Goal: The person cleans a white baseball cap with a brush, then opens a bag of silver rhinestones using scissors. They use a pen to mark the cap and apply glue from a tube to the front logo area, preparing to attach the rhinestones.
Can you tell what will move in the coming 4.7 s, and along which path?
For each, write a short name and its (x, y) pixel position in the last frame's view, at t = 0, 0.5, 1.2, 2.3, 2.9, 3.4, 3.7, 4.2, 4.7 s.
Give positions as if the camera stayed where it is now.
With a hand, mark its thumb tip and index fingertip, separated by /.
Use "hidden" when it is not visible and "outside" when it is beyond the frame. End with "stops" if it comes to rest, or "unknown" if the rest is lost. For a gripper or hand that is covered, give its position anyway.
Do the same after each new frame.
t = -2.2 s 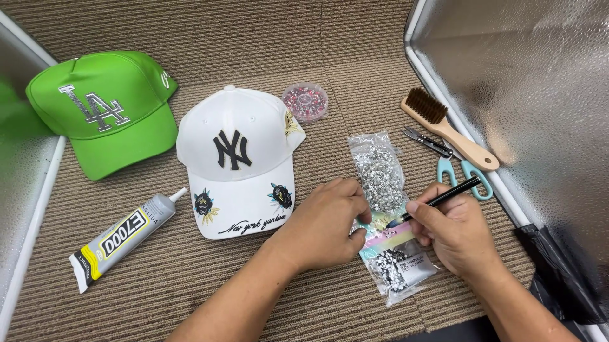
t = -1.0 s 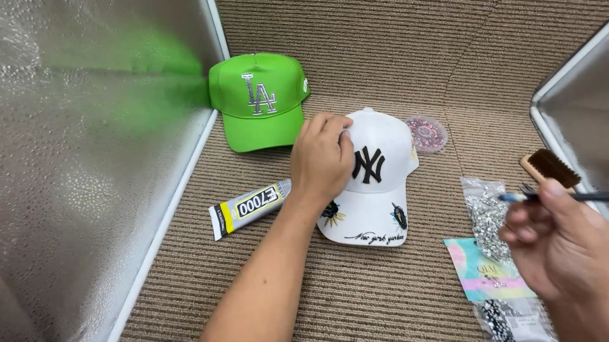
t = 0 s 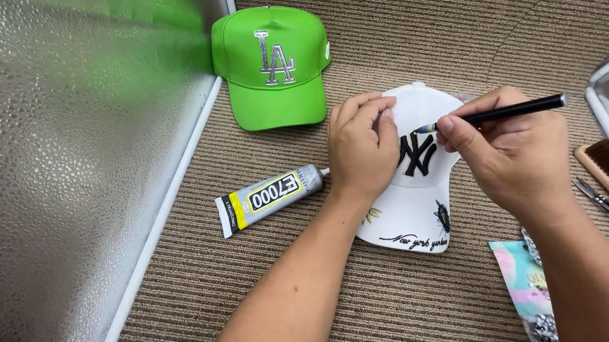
black pen with blue tip: (491, 115) (486, 121) (579, 253) outside (578, 278) hidden hidden hidden hidden
left hand: (385, 115)/(392, 102) (382, 131)/(394, 104) (418, 85)/(428, 62) (360, 266)/(348, 266) (408, 133)/(407, 133) (410, 133)/(408, 131) (405, 131)/(404, 130) (397, 129)/(400, 126) (387, 141)/(402, 125)
right hand: (438, 121)/(452, 120) (435, 124)/(449, 119) (579, 273)/(544, 255) (591, 295)/(580, 264) (563, 284)/(538, 260) unknown

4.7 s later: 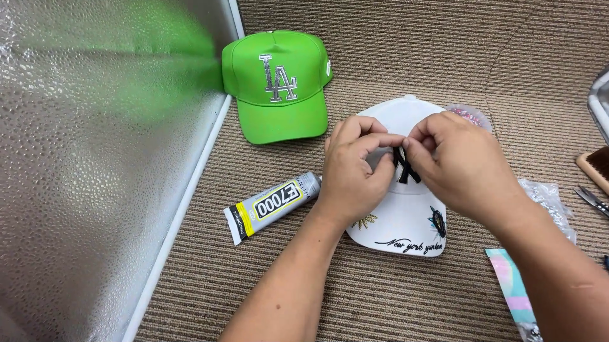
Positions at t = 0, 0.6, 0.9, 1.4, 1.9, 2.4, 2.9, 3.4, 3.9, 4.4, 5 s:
left hand: (388, 156)/(402, 141) (401, 163)/(401, 139) (402, 164)/(402, 141) (406, 163)/(411, 147) (407, 165)/(411, 149) (406, 166)/(410, 150) (382, 151)/(389, 129) (368, 150)/(393, 143) (320, 174)/(338, 175) (287, 226)/(293, 227) (394, 145)/(396, 145)
right hand: (407, 142)/(416, 150) (409, 142)/(418, 151) (400, 143)/(418, 147) (411, 142)/(413, 134) (409, 144)/(411, 134) (412, 141)/(411, 135) (423, 137)/(418, 132) (437, 154)/(434, 144) (471, 308)/(463, 288) (465, 324)/(454, 296) (484, 254)/(477, 235)

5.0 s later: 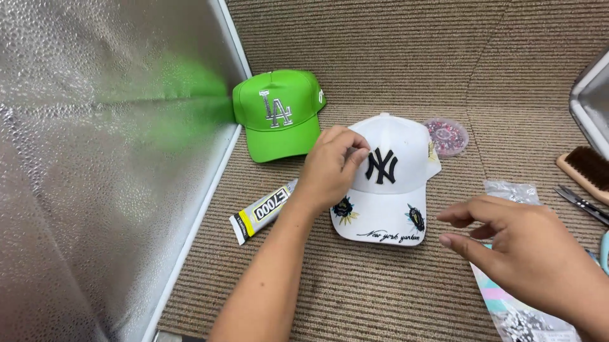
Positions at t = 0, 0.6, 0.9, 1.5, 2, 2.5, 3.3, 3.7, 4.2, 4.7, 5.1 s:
E7000 glue tube: (265, 210) (265, 210) (265, 210) (265, 210) (265, 210) (265, 210) (265, 210) (265, 210) (276, 206) (275, 202) (371, 337)
small white glue nozzle cap: (312, 181) (312, 181) (312, 181) (312, 181) (312, 181) (312, 181) (312, 181) (312, 181) (312, 181) (321, 178) (433, 322)
left hand: (363, 153)/(365, 153) (372, 152)/(375, 148) (371, 151)/(375, 147) (372, 149)/(374, 145) (372, 151)/(373, 146) (374, 151)/(376, 146) (374, 152)/(378, 149) (370, 154)/(375, 146) (309, 177)/(309, 158) (297, 210)/(301, 177) outside/(391, 300)
right hand: (447, 242)/(443, 227) (400, 167)/(385, 128) (397, 168)/(384, 136) (387, 154)/(378, 147) (391, 150)/(376, 152) (395, 152)/(380, 151) (407, 149)/(386, 138) (399, 165)/(392, 154) (466, 198)/(464, 184) outside (590, 307)/(588, 293)

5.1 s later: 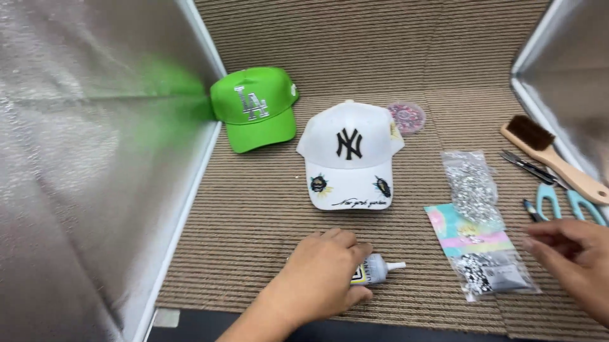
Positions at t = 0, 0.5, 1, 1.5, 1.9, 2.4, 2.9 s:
E7000 glue tube: (341, 274) (341, 269) (341, 269) (341, 269) (359, 274) (362, 281) (359, 256)
small white glue nozzle cap: (397, 265) (392, 263) (392, 263) (398, 270) (403, 276) (410, 282) (412, 273)
left hand: (365, 290)/(362, 253) (295, 177)/(296, 178) (350, 197)/(361, 188) (442, 236)/(450, 242) (374, 301)/(372, 262) (374, 301)/(372, 278) (393, 284)/(377, 255)
right hand: (527, 242)/(526, 232) (542, 240)/(546, 227) (550, 244)/(550, 239) (552, 244)/(551, 238) (422, 282)/(411, 266) (405, 280)/(412, 285) (413, 277)/(408, 267)

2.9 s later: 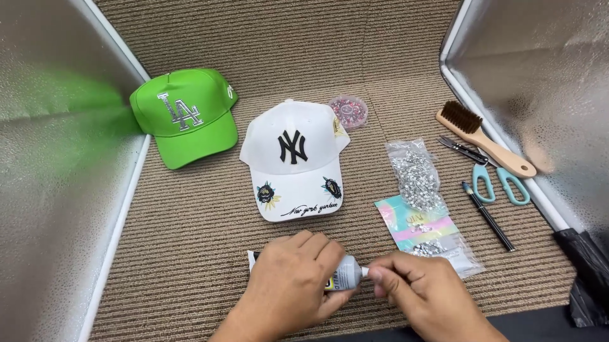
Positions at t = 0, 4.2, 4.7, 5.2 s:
E7000 glue tube: (309, 274) (299, 273) (282, 288) (286, 287)
small white glue nozzle cap: (370, 273) (382, 283) (368, 287) (369, 286)
left hand: (353, 289)/(333, 262) (331, 282)/(323, 268) (331, 299)/(332, 289) (335, 304)/(337, 284)
right hand: (372, 277)/(366, 267) (380, 297)/(365, 269) (373, 298)/(352, 289) (371, 291)/(360, 292)

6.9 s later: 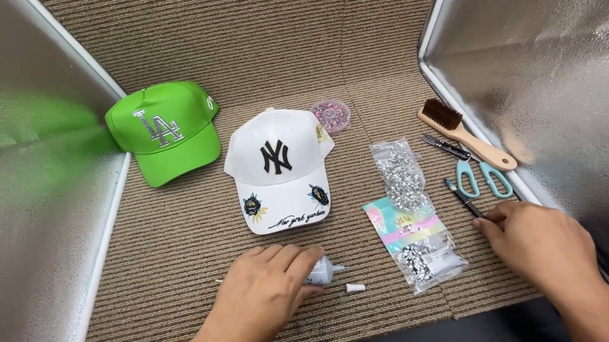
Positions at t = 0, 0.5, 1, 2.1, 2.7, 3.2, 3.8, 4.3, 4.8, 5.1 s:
black pen with blue tip: (473, 208) (476, 210) (528, 196) (429, 253) (550, 216) (503, 205) (491, 212) stops
left hand: (325, 290)/(316, 252) (323, 293)/(316, 260) (326, 284)/(319, 242) (319, 274)/(323, 256) (317, 278)/(321, 254) (320, 279)/(322, 252) (314, 272)/(322, 257) (312, 269)/(320, 263) stops
right hand: (478, 222)/(488, 228) (489, 223)/(494, 231) (511, 208)/(501, 207) (417, 256)/(409, 264) (533, 228)/(502, 174) (474, 208)/(463, 199) (464, 211)/(453, 203) stops

